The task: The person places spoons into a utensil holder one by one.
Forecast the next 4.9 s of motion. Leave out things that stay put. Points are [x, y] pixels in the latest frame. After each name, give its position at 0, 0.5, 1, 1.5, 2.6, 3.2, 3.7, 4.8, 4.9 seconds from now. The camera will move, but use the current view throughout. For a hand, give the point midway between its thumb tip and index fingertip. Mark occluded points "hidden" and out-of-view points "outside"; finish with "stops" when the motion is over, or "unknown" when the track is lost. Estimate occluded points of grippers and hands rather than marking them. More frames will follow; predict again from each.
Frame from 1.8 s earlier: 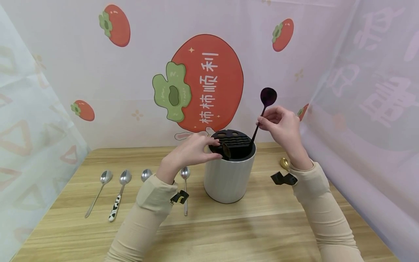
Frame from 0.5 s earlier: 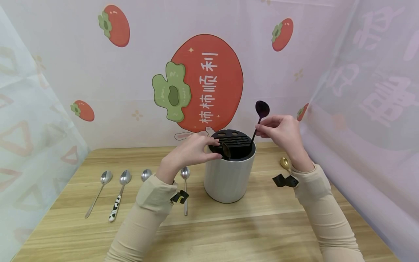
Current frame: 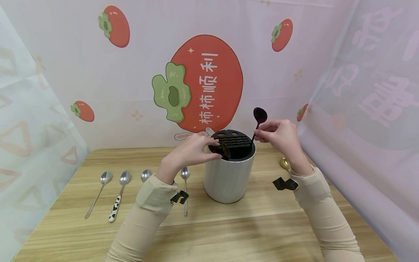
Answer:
right hand: [257, 132] [258, 136] [265, 136] [271, 139] [280, 153] [285, 160] [290, 165] [295, 176] [295, 177]

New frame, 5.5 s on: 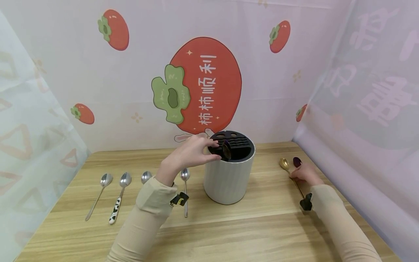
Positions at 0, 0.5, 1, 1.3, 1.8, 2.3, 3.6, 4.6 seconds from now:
gold spoon: [293, 179] [293, 180] [292, 180] [290, 179] [289, 176] [288, 171] [281, 157] [275, 152]
right hand: [294, 179] [293, 178] [293, 177] [291, 177] [289, 174] [288, 169] [281, 154] [276, 148]

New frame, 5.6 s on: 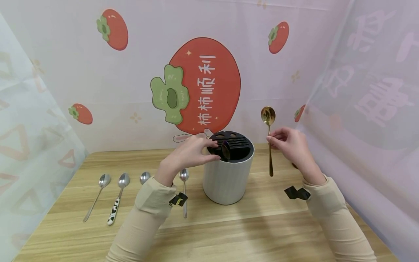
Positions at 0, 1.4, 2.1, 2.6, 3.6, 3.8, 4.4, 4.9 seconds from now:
gold spoon: [270, 141] [261, 123] [256, 116] [254, 115] [251, 120] [251, 121] [250, 127] [248, 131]
right hand: [269, 139] [261, 121] [256, 114] [253, 113] [252, 114] [252, 116] [252, 120] [250, 125]

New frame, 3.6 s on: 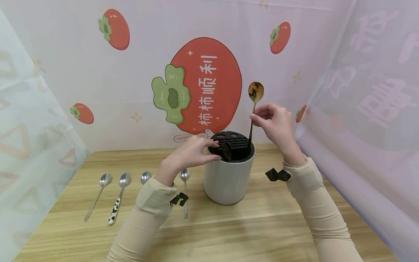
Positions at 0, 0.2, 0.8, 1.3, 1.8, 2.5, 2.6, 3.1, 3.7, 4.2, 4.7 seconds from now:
gold spoon: [252, 120] [252, 121] [251, 127] [249, 132] [249, 137] [249, 142] [248, 144] hidden hidden hidden hidden
right hand: [253, 115] [253, 116] [253, 121] [252, 126] [251, 131] [251, 135] [252, 136] [266, 133] [274, 141] [281, 147] [289, 154]

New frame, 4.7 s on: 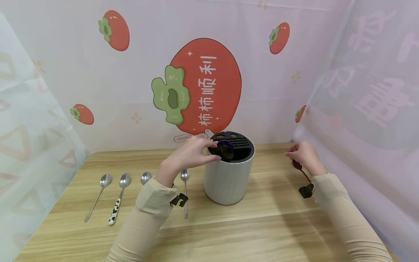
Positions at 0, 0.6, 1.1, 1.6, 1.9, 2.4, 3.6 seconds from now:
right hand: [288, 154] [297, 161] [303, 168] [311, 177] [311, 180] [312, 179] [308, 179]

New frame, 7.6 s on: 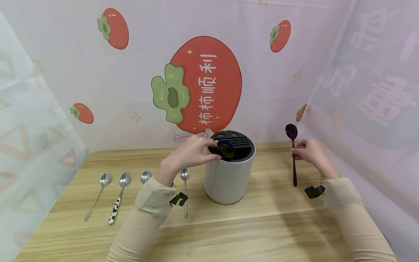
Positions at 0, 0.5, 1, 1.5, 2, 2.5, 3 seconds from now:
dark purple spoon: [294, 155] [289, 152] [284, 148] [279, 145] [274, 141] [270, 135] [265, 129]
right hand: [293, 150] [290, 147] [285, 144] [279, 141] [275, 138] [270, 133] [265, 126]

